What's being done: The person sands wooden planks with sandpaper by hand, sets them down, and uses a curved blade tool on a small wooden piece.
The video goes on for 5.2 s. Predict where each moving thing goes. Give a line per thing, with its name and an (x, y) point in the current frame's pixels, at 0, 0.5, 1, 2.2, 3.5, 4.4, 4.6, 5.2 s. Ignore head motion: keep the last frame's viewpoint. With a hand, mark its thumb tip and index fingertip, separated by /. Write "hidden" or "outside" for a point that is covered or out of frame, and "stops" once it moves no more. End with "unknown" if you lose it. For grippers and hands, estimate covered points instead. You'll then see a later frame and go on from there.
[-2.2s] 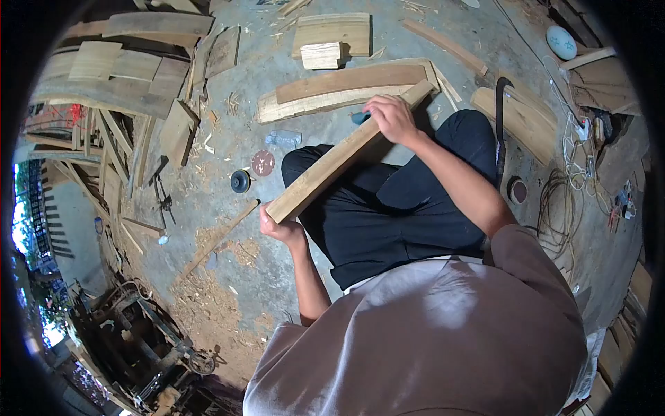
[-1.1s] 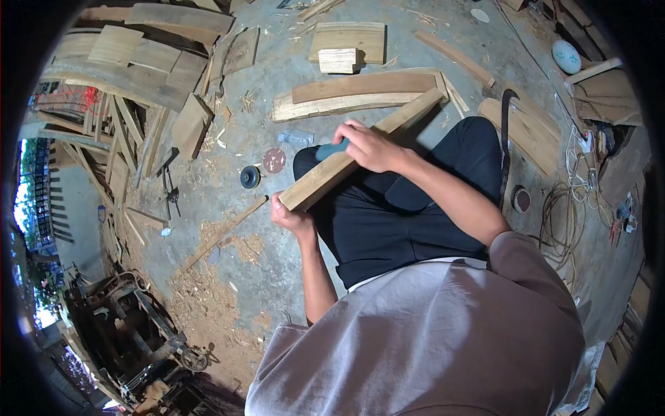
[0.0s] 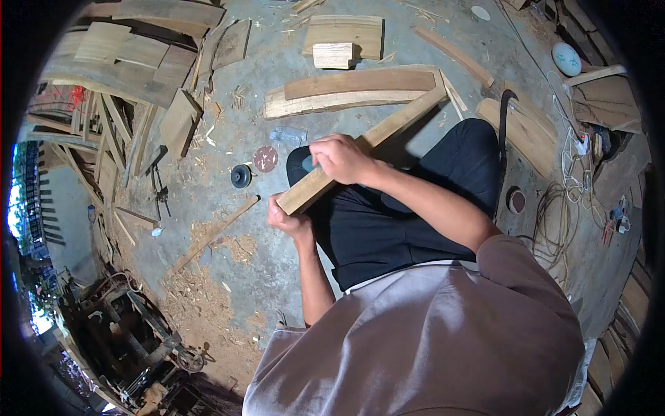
teal sandpaper sheet: (311, 163) (395, 120) (415, 101) (303, 166) (421, 102) (283, 183) (320, 155) (420, 101)
right hand: (318, 154)/(321, 160) (391, 102)/(389, 108) (418, 90)/(415, 91) (311, 173)/(311, 176) (424, 91)/(419, 90) (295, 190)/(295, 191) (331, 155)/(331, 157) (425, 82)/(422, 87)

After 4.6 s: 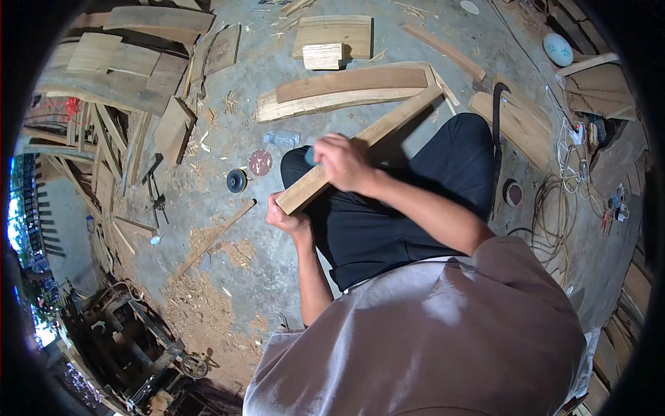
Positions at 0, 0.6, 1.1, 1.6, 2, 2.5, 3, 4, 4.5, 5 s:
teal sandpaper sheet: (312, 156) (411, 97) (406, 100) (409, 108) (412, 114) (415, 122) (419, 88) (463, 56) (444, 73) (444, 73)
left hand: (273, 205)/(286, 197) (275, 202)/(286, 198) (274, 204)/(287, 197) (274, 206)/(288, 197) (273, 206)/(289, 196) (273, 203)/(285, 199) (272, 204)/(287, 199) (267, 198)/(284, 196) (264, 200)/(281, 188) (280, 190)/(273, 181)
right hand: (323, 155)/(323, 158) (416, 79)/(413, 84) (408, 84)/(406, 90) (293, 176)/(294, 177) (300, 183)/(301, 181) (398, 96)/(398, 99) (435, 75)/(442, 83) (469, 59)/(470, 63) (428, 75)/(440, 84) (431, 78)/(434, 81)

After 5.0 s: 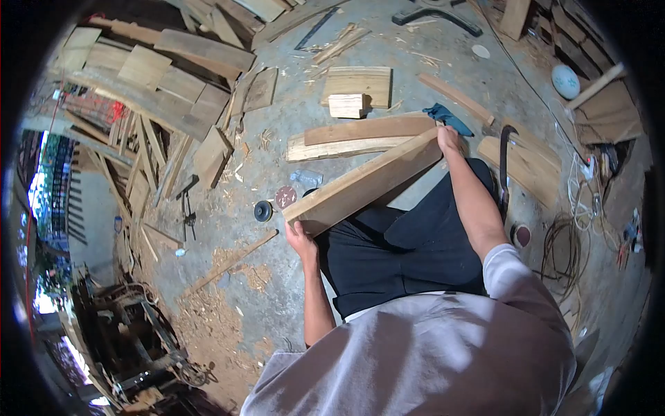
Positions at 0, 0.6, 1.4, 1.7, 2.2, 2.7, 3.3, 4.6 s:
wide light wooden plank: (366, 184) (351, 176) (365, 185) (398, 188) (396, 190) (470, 196) (525, 223) (552, 179)
left hand: (296, 219)/(292, 211) (269, 216)/(286, 219) (294, 257)/(312, 253) (353, 293)/(365, 275) (366, 266)/(377, 234) (435, 248)/(444, 221) (499, 269)/(506, 256) (422, 176)/(438, 180)
right hand: (438, 125)/(443, 128) (420, 124)/(419, 118) (415, 147)/(407, 140) (423, 143)/(410, 142) (421, 164)/(409, 158) (486, 210)/(481, 191) (535, 226)/(522, 217) (556, 228)/(550, 226)

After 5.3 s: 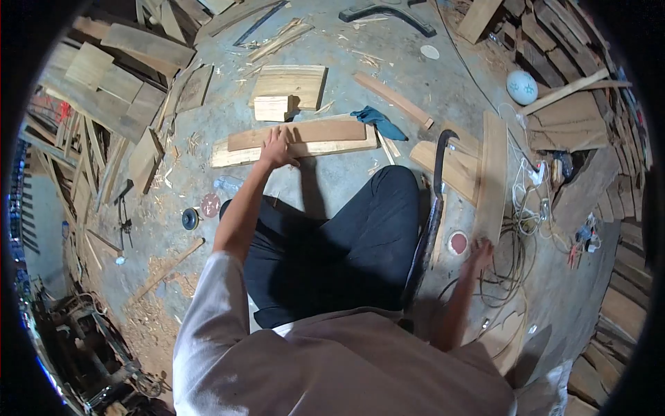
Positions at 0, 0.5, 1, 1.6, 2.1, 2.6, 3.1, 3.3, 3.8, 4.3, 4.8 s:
teal sandpaper sheet: (379, 123) (379, 123) (379, 123) (379, 123) (383, 155) (427, 106) (412, 133) stops
narrow brown wooden plank: (297, 132) (298, 135) (301, 144) (306, 175) (303, 175) (288, 157) (281, 152) stops
pale rough-edged wooden plank: (297, 149) (296, 150) (301, 160) (306, 190) (303, 188) (301, 180) stops
small pale wooden stick: (387, 150) (387, 150) (387, 150) (387, 150) (387, 150) (387, 150) (382, 144) (383, 116) (313, 173) (290, 179) (277, 176)
left hand: (296, 164)/(284, 126) (307, 159)/(300, 118) (309, 165)/(302, 129) (319, 197)/(310, 158) (301, 189)/(294, 162) (283, 169)/(269, 149) (282, 165)/(279, 162) (286, 166)/(283, 160) (312, 201)/(308, 184) (290, 178)/(285, 174) (276, 176)/(270, 173)
right hand: (489, 240)/(487, 239) (441, 243)/(441, 239) (375, 227)/(384, 219) (380, 228)/(386, 223) (380, 150)/(396, 157) (395, 139)/(402, 143) (390, 161)/(397, 159) (383, 140)/(391, 140) (317, 177)/(319, 186) (434, 207)/(440, 210) (437, 236)/(443, 238)

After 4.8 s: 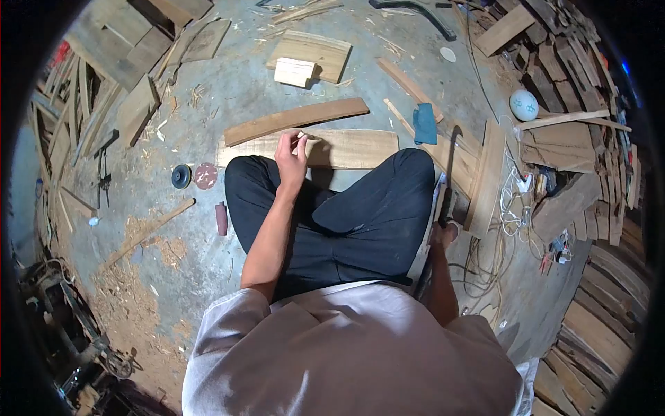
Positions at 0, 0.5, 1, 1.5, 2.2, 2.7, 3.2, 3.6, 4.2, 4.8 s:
narrow brown wooden plank: (296, 116) (296, 116) (296, 116) (296, 116) (296, 116) (297, 114) (298, 116) (312, 132) stops
small pale wooden stick: (309, 136) (293, 136) (279, 140) (279, 142) (251, 126) (253, 121) (267, 125) (282, 139) (294, 128) (276, 129)
long-handled curved blade tool: (443, 203) (411, 175) (329, 194) (328, 191) (333, 191) (365, 175) (389, 171) (389, 171) (375, 177) (344, 172)
left hand: (306, 137)/(300, 133) (283, 130)/(277, 132) (278, 133)/(271, 139) (276, 133)/(270, 137) (245, 122)/(239, 124) (308, 120)/(296, 100) (304, 130)/(295, 112) (318, 147)/(311, 124) (275, 110)/(286, 106) (277, 123)/(280, 114)
right hand: (436, 222)/(440, 225) (417, 228)/(416, 239) (345, 236)/(357, 241) (343, 231)/(355, 237) (346, 231)/(355, 238) (373, 226)/(378, 234) (393, 226)/(396, 230) (393, 224)/(396, 228) (381, 226)/(386, 233) (356, 220)/(362, 227)

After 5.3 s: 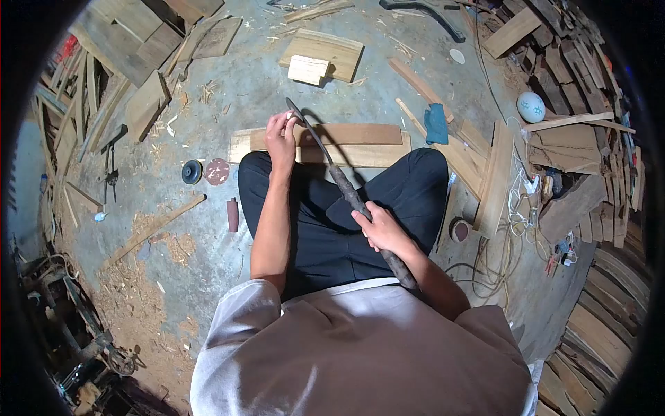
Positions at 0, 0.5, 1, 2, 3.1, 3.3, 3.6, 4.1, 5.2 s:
small pale wooden stick: (298, 121) (295, 121) (296, 121) (298, 122) (295, 118) (298, 116) (309, 112) (318, 106) hidden
long-handled curved blade tool: (337, 174) (336, 174) (335, 175) (336, 175) (336, 173) (338, 173) (343, 174) (351, 182) (342, 183)
left hand: (293, 119)/(292, 111) (289, 119)/(286, 111) (287, 119)/(285, 111) (289, 119)/(288, 112) (293, 120)/(291, 112) (294, 118)/(291, 110) (239, 112)/(243, 94) unknown

